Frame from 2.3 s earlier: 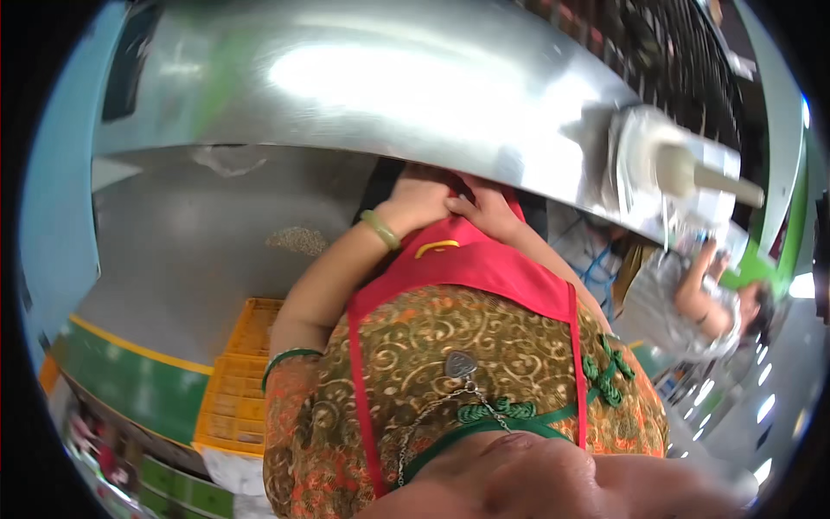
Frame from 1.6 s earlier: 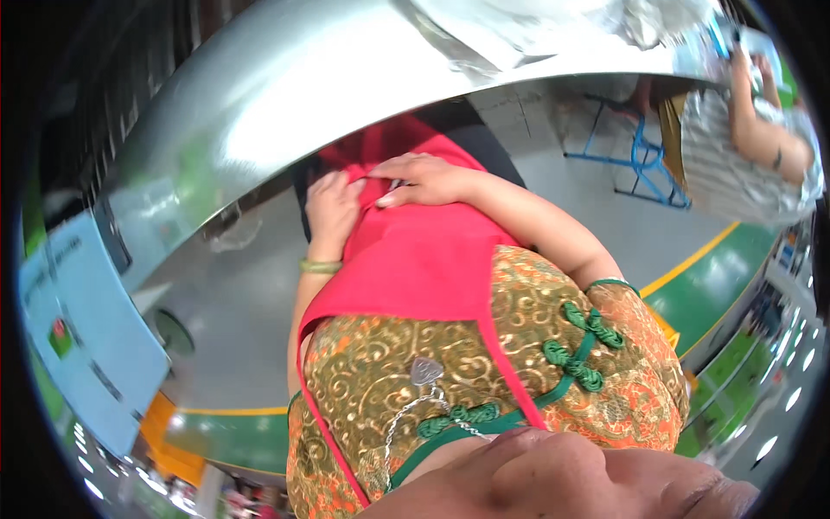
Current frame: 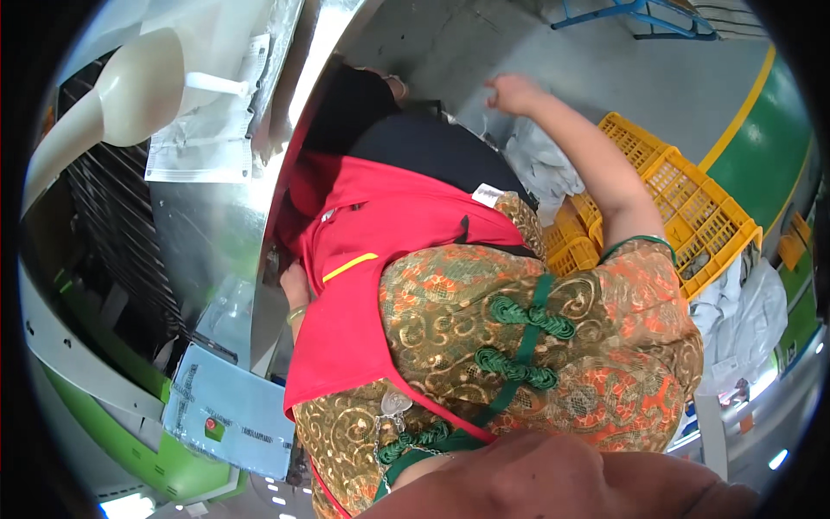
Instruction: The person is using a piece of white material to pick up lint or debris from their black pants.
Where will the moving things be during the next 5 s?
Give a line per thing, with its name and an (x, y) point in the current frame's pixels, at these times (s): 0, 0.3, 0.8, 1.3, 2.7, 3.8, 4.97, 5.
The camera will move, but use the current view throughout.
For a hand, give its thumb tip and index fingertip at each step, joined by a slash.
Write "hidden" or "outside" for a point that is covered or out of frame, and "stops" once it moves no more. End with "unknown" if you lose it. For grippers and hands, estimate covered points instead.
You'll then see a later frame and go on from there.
left hand: (298, 257)/(300, 260) (298, 256)/(301, 259) (297, 252)/(302, 258) (301, 251)/(307, 258) (376, 194)/(372, 190) (428, 192)/(411, 158) (442, 184)/(432, 155) (447, 181)/(438, 151)
right hand: (482, 103)/(489, 91) (431, 122)/(442, 129) (438, 96)/(445, 100) (455, 80)/(460, 67) (428, 199)/(416, 187) (418, 117)/(423, 109) (434, 89)/(435, 96) (436, 88)/(437, 95)

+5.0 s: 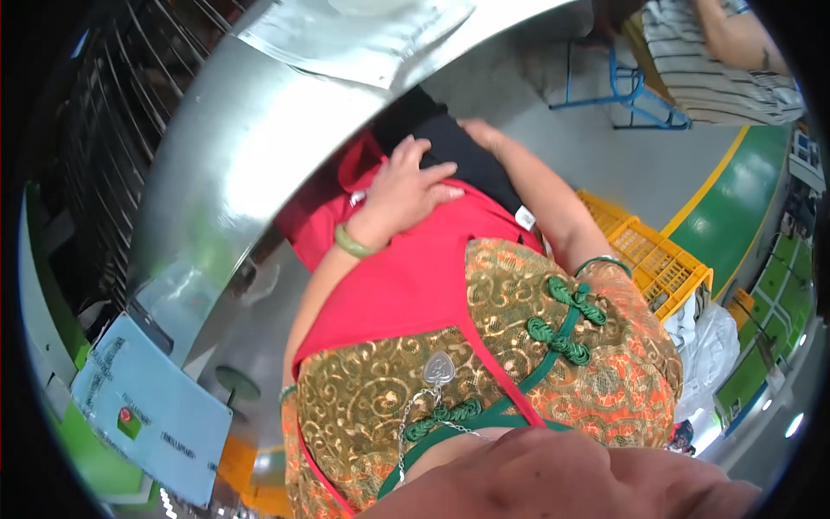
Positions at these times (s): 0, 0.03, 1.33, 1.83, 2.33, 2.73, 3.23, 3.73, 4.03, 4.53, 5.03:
left hand: (455, 197)/(450, 170) (460, 195)/(456, 168) (494, 205)/(503, 196) (444, 194)/(436, 186) (467, 203)/(472, 161) (477, 205)/(490, 160) (476, 202)/(496, 155) stops
right hand: (450, 122)/(447, 130) (451, 123)/(448, 130) (503, 136)/(510, 138) (533, 125)/(531, 134) (690, 153)/(689, 155) (740, 211)/(739, 211) (519, 264)/(519, 265) (512, 263)/(524, 261) (510, 281)/(522, 278) (509, 263)/(515, 259) (515, 260)/(517, 261)

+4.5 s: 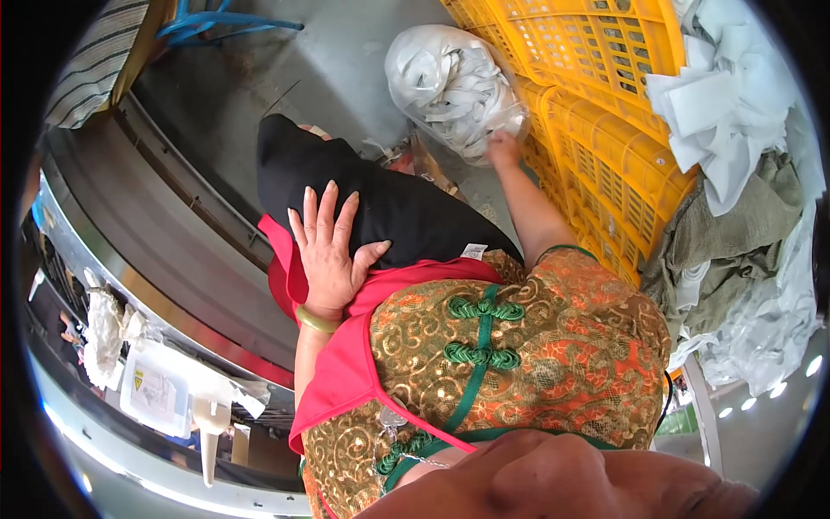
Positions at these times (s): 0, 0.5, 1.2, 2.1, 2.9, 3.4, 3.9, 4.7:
white fabric scrap: hidden hidden (526, 106) (686, 280) (661, 280) (680, 272) (729, 423) (711, 311)
right hand: (488, 135)/(490, 125) (490, 131)/(492, 128) (529, 126)/(531, 118) (676, 295)/(703, 270) (676, 285)/(668, 282) (694, 279)/(687, 269) (725, 408)/(733, 401) (708, 315)/(713, 307)

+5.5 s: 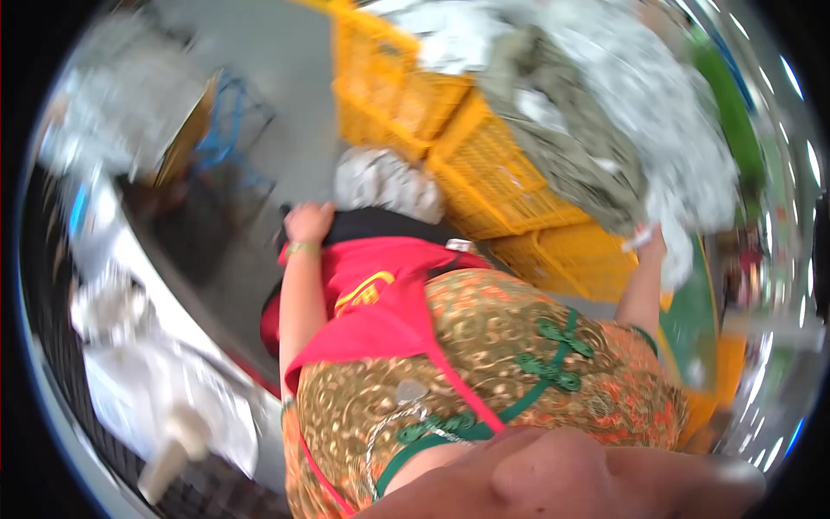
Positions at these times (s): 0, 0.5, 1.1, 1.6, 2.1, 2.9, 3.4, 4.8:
white fabric scrap: (638, 239) (466, 121) (275, 320) (274, 348) (296, 277) (272, 269) (306, 295) (302, 280)
left hand: (327, 207)/(318, 214) (324, 258)/(310, 254) (311, 352)/(297, 351) (297, 357)/(294, 360) (363, 325)/(355, 322) (358, 317)/(330, 313) stops
right hand: (656, 221)/(651, 221) (476, 115)/(468, 106) (280, 310)/(250, 313) (274, 340)/(265, 343) (297, 282)/(292, 281) (272, 274)/(266, 268) (307, 298)/(303, 288) (304, 288)/(302, 278)

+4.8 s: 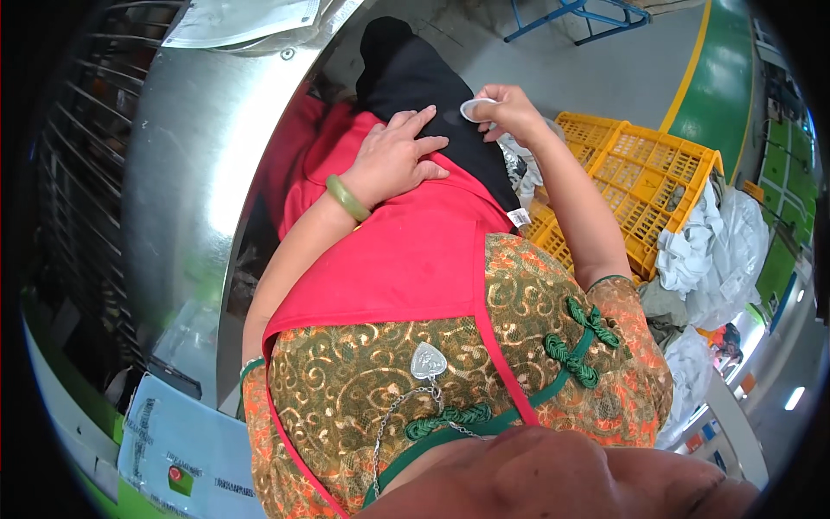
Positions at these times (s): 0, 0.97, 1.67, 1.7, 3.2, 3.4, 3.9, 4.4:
white fabric scrap: (475, 109) (478, 120) (468, 116) (470, 112) (466, 111) (484, 114) (487, 120) (486, 110)

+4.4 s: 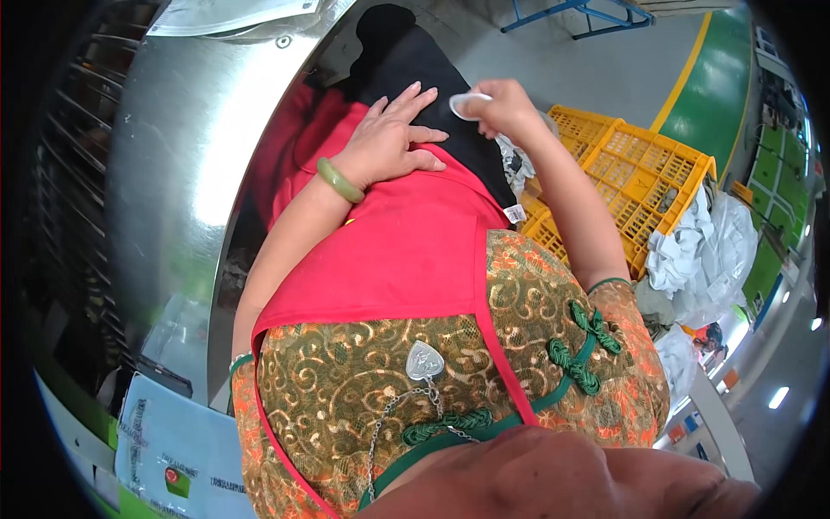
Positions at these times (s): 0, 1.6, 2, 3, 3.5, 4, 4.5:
white fabric scrap: (466, 105) (454, 118) (450, 113) (456, 91) (464, 81) (434, 90) (455, 69)
right hand: (460, 111)/(467, 113) (456, 124)/(458, 110) (455, 112)/(455, 107) (456, 87)/(461, 83) (470, 84)/(474, 84) (442, 94)/(440, 84) (461, 68)/(462, 64)

